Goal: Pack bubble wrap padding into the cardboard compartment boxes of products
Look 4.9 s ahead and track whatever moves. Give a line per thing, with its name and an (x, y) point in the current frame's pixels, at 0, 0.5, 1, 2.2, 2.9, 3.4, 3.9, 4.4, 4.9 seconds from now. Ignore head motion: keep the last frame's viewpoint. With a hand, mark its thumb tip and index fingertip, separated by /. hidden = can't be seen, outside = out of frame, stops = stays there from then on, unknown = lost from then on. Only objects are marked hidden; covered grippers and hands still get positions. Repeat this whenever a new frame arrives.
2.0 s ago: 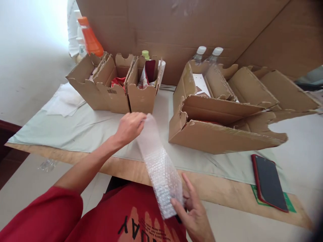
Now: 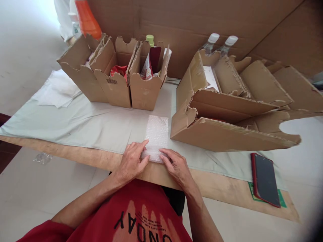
bubble wrap strip: (156, 140) (157, 140) (158, 141) (182, 170) outside (237, 93) (174, 111) stops
cardboard box with red and yellow snack bag: (230, 123) (230, 123) (230, 123) (230, 123) (245, 127) (238, 123) (242, 126) (171, 131) (188, 141)
left hand: (145, 153)/(149, 141) (149, 155)/(152, 144) (150, 150)/(153, 140) (165, 169)/(166, 143) (194, 134)/(214, 134) (195, 131)/(214, 132) (186, 135)/(181, 106) (149, 141)/(142, 129) (153, 140)/(151, 121)
right hand: (162, 154)/(157, 150) (164, 159)/(159, 154) (161, 158)/(158, 151) (189, 176)/(183, 166) (282, 113)/(277, 107) (194, 116)/(192, 120) unknown

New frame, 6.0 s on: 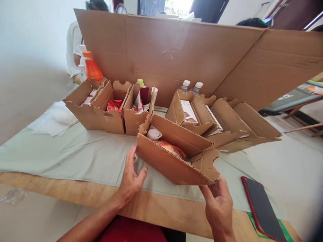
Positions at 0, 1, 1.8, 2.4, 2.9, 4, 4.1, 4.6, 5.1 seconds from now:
cardboard box with red and yellow snack bag: (176, 155) (180, 154) (166, 114) stops
cardboard box with maroon and white pouch: (138, 110) (138, 110) (138, 110) (138, 110) (138, 110) (137, 178) (137, 176) (138, 179) (183, 146)
left hand: (144, 164)/(137, 145) (160, 186)/(157, 153) (150, 141)/(147, 131) (156, 154)/(155, 138) (141, 174)/(148, 167) (105, 187)/(105, 173) (102, 191)/(102, 178) (110, 201)/(110, 207) (150, 143)/(153, 139)
right hand: (198, 177)/(206, 165) (185, 181)/(186, 182) (174, 152)/(172, 150) (170, 156)/(167, 155) (160, 140)/(159, 132) unknown

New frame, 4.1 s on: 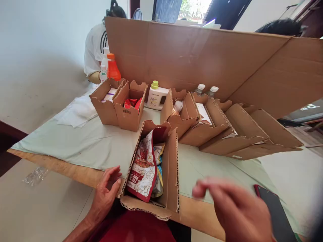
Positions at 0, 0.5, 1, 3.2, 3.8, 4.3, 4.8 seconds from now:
cardboard box with maroon and white pouch: (151, 171) (152, 173) (197, 147) (199, 145) stops
bubble wrap strip: hidden hidden hidden (99, 147) (163, 177) (170, 184) (147, 167)
left hand: (121, 180)/(119, 169) (127, 190)/(126, 196) (165, 141)/(167, 138) (116, 161)/(117, 162) (137, 169)/(140, 165) (141, 167)/(141, 167) (137, 158)/(146, 149)
right hand: (204, 183)/(195, 181) (177, 160)/(172, 149) (208, 178)/(217, 168) (151, 185)/(151, 166) (181, 183)/(179, 180) (192, 189)/(189, 185) (158, 203)/(160, 182)

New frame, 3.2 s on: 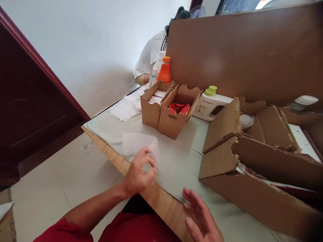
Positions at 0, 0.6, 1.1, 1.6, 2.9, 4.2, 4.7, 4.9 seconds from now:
bubble wrap strip: (140, 148) (204, 211) (214, 226) (184, 188) (179, 182) (185, 221) outside outside
left hand: (154, 168)/(154, 170) (170, 184)/(174, 181) (174, 183)/(175, 184) (173, 171)/(186, 166) (166, 188)/(172, 178) (177, 219)/(180, 188) (185, 212)/(198, 203) (187, 213)/(202, 210)
right hand: (189, 215)/(190, 189) (235, 236)/(228, 229) outside (192, 241)/(197, 215) (192, 203)/(186, 193) (195, 231)/(193, 209) unknown

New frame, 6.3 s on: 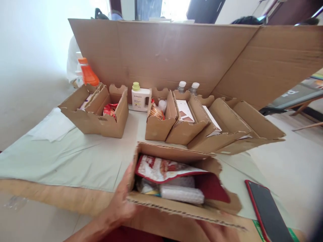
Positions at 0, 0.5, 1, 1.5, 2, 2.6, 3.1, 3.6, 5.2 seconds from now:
cardboard box with maroon and white pouch: (179, 185) (144, 160) (115, 147) (125, 138) (134, 117) (134, 111) stops
cardboard box with red snack packets: (108, 111) (108, 111) (108, 111) (108, 111) (108, 111) (108, 111) (98, 128) (134, 168) (183, 141)
right hand: (192, 201)/(193, 189) (159, 173)/(163, 151) (139, 140)/(144, 126) (140, 147)/(139, 137) (150, 144)/(148, 141) (121, 140)/(120, 128) (103, 147)/(100, 149) (164, 201)/(168, 171) unknown

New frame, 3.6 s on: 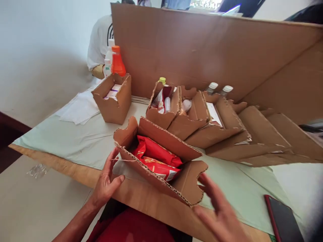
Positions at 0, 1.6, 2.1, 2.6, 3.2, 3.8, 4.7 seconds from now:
cardboard box with red snack packets: (157, 163) (204, 146) stops
bubble wrap strip: hidden (76, 106) (84, 99) (130, 163) (162, 192) (168, 189) (141, 174)
left hand: (122, 172)/(115, 149) (88, 115)/(88, 109) (83, 93)/(80, 92) (116, 166)/(117, 153) (157, 190)/(155, 180) (147, 177)/(144, 175) (135, 145)/(140, 131)

